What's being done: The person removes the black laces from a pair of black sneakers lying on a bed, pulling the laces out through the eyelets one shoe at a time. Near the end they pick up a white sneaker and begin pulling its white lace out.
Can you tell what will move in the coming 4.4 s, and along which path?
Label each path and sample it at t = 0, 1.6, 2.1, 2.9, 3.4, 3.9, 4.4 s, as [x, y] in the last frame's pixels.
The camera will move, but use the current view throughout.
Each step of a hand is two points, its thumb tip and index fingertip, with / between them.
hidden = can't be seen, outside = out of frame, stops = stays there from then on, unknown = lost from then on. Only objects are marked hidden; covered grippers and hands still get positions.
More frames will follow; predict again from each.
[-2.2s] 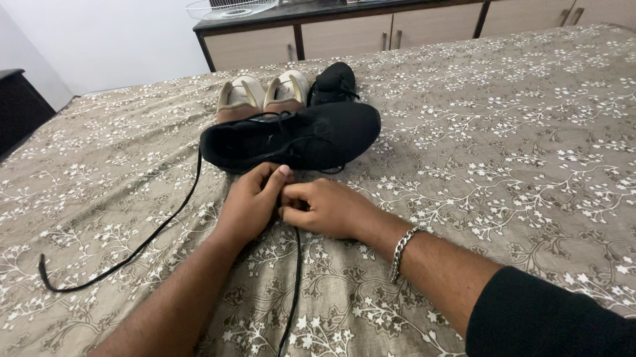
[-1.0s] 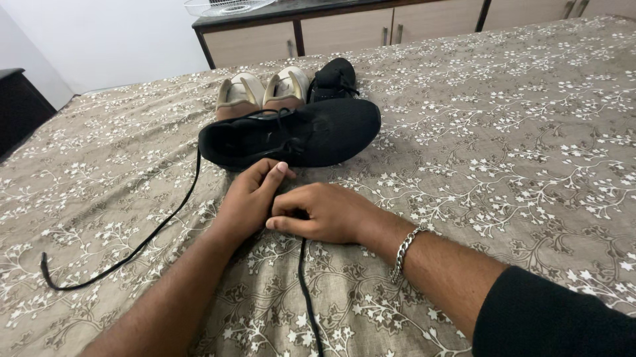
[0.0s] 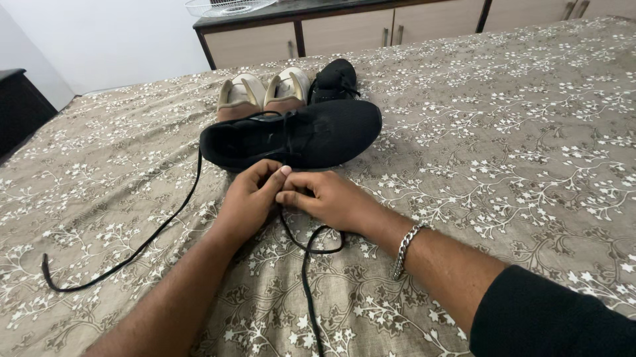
black shoelace: [286, 223] [284, 209] [284, 209] [285, 204] [288, 218] [300, 225] [309, 228]
right hand: [281, 199]/[293, 202] [296, 168]/[307, 184] [297, 169]/[307, 183] [272, 172]/[285, 179] [269, 173]/[279, 179] [283, 189]/[293, 187] [294, 192]/[299, 187]

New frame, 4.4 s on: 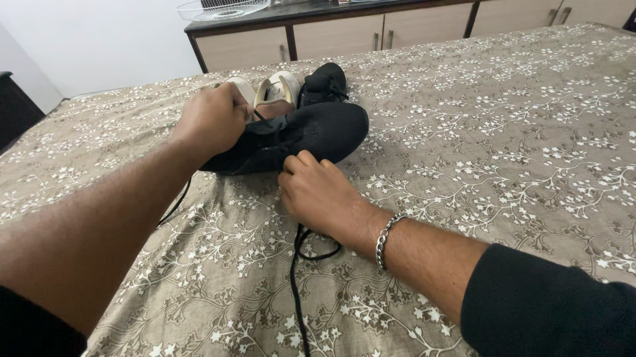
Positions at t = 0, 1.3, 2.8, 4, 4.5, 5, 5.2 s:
black shoelace: [300, 230] [305, 229] [296, 220] [297, 214] [298, 221] [275, 213] [275, 216]
left hand: [248, 106]/[242, 106] [249, 111]/[243, 110] [241, 106]/[245, 88] [249, 111]/[242, 111] [249, 111]/[240, 115] [260, 122]/[245, 118] [259, 118]/[244, 118]
right hand: [285, 194]/[290, 190] [287, 190]/[296, 186] [266, 190]/[285, 180] [282, 180]/[287, 177] [283, 184]/[296, 183] [274, 187]/[286, 189] [268, 185]/[281, 185]

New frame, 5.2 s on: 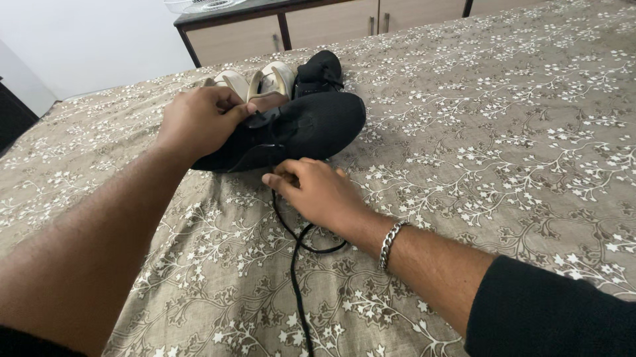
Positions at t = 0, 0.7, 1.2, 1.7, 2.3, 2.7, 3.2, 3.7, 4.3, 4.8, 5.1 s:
black sneaker: [280, 132] [281, 131] [280, 133] [279, 133] [273, 129] [273, 129] [273, 129] [273, 129] [273, 129] [271, 133] [267, 138]
black shoelace: [276, 210] [291, 211] [308, 180] [273, 227] [290, 179] [399, 134] [344, 185] [332, 182] [376, 177] [311, 185] [308, 121]
left hand: [254, 111]/[240, 112] [241, 106]/[236, 106] [239, 112]/[235, 112] [244, 106]/[234, 108] [224, 66]/[217, 96] [417, 197]/[388, 155] [302, 161]/[291, 138] [300, 174]/[310, 167] [283, 165]/[278, 142] [262, 158]/[255, 145] [262, 156]/[256, 147]
right hand: [266, 180]/[280, 178] [276, 188]/[290, 183] [321, 194]/[318, 216] [289, 304]/[322, 289] [279, 169]/[277, 156] [258, 247]/[259, 203] [341, 99]/[319, 105] [321, 103]/[302, 113] [299, 147]/[286, 161] [281, 127]/[276, 124] [269, 131]/[265, 131]

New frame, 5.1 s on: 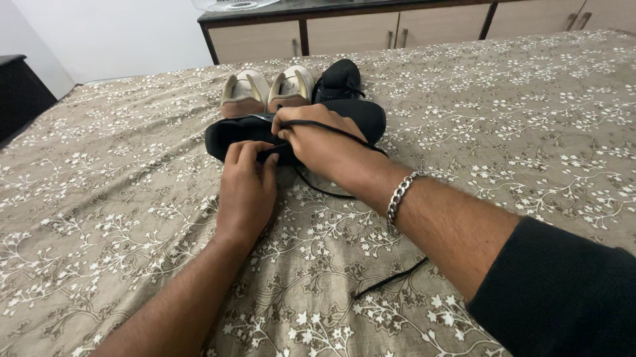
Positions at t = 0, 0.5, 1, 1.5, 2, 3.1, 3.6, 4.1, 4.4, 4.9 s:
black sneaker: [282, 139] [274, 139] [273, 138] [272, 138] [268, 133] [296, 132] stops
black shoelace: [323, 127] [316, 121] [314, 119] [315, 116] [317, 187] [370, 190] [354, 188] [363, 190] [366, 190] [298, 198]
left hand: [275, 156]/[270, 147] [277, 157]/[273, 146] [273, 157]/[273, 149] [274, 157]/[271, 149] [281, 162]/[258, 157] [293, 196]/[291, 192] [278, 160]/[286, 176] [286, 184]/[289, 179] [286, 180]/[288, 186] [239, 169]/[188, 133]
right hand: [285, 132]/[281, 133] [285, 139]/[283, 142] [281, 141]/[278, 138] [279, 142]/[275, 142] [270, 149]/[279, 149] [282, 166]/[281, 171] [270, 208]/[273, 206] [281, 165]/[291, 182] [287, 163]/[289, 173] [287, 168]/[293, 173]

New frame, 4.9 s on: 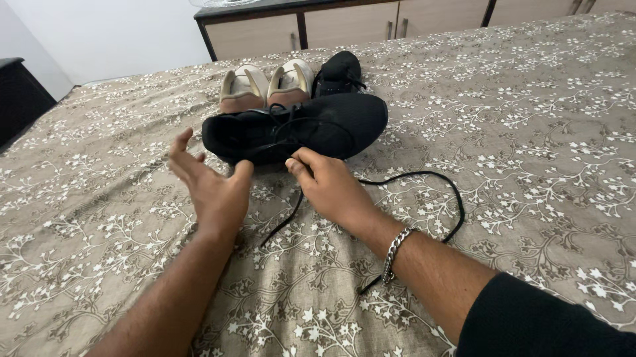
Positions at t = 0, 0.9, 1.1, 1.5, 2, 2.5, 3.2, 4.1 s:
black sneaker: [294, 128] [313, 125] stops
black shoelace: [301, 193] [296, 204] [297, 212] [298, 172] [312, 191] [291, 193] [323, 170] [306, 194]
left hand: [241, 166]/[188, 131] [268, 151]/[267, 164] [291, 155]/[295, 167] [297, 179]/[288, 185] [287, 158]/[293, 163] [288, 163]/[286, 178] [286, 158]/[300, 164] [285, 168]/[277, 158]
right hand: [288, 163]/[295, 168] [287, 178]/[297, 180] [283, 184]/[289, 179] [300, 153]/[302, 166] [303, 162]/[309, 169] [299, 162]/[304, 174] [285, 208]/[289, 204] [298, 164]/[303, 171]

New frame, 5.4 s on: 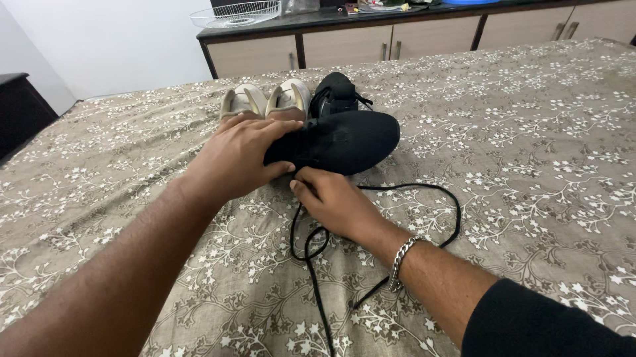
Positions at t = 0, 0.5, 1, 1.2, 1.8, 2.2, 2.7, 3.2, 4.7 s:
black shoelace: [297, 213] [301, 228] [284, 214] [300, 212] [238, 180] [262, 200] [339, 219] [343, 132] [261, 198]
left hand: [292, 173]/[297, 123] [286, 160]/[292, 144] [287, 168]/[298, 156] [283, 169]/[289, 160] [42, 222]/[56, 228] [63, 229]/[48, 224] [307, 182]/[308, 178] [278, 148]/[277, 175] [176, 109]/[180, 112]
right hand: [292, 183]/[301, 187] [288, 202]/[295, 200] [291, 189]/[293, 192] [308, 169]/[317, 153] [310, 171]/[325, 174] [302, 191]/[323, 180] [292, 165]/[284, 160] [554, 60]/[493, 67] [288, 231]/[303, 229]

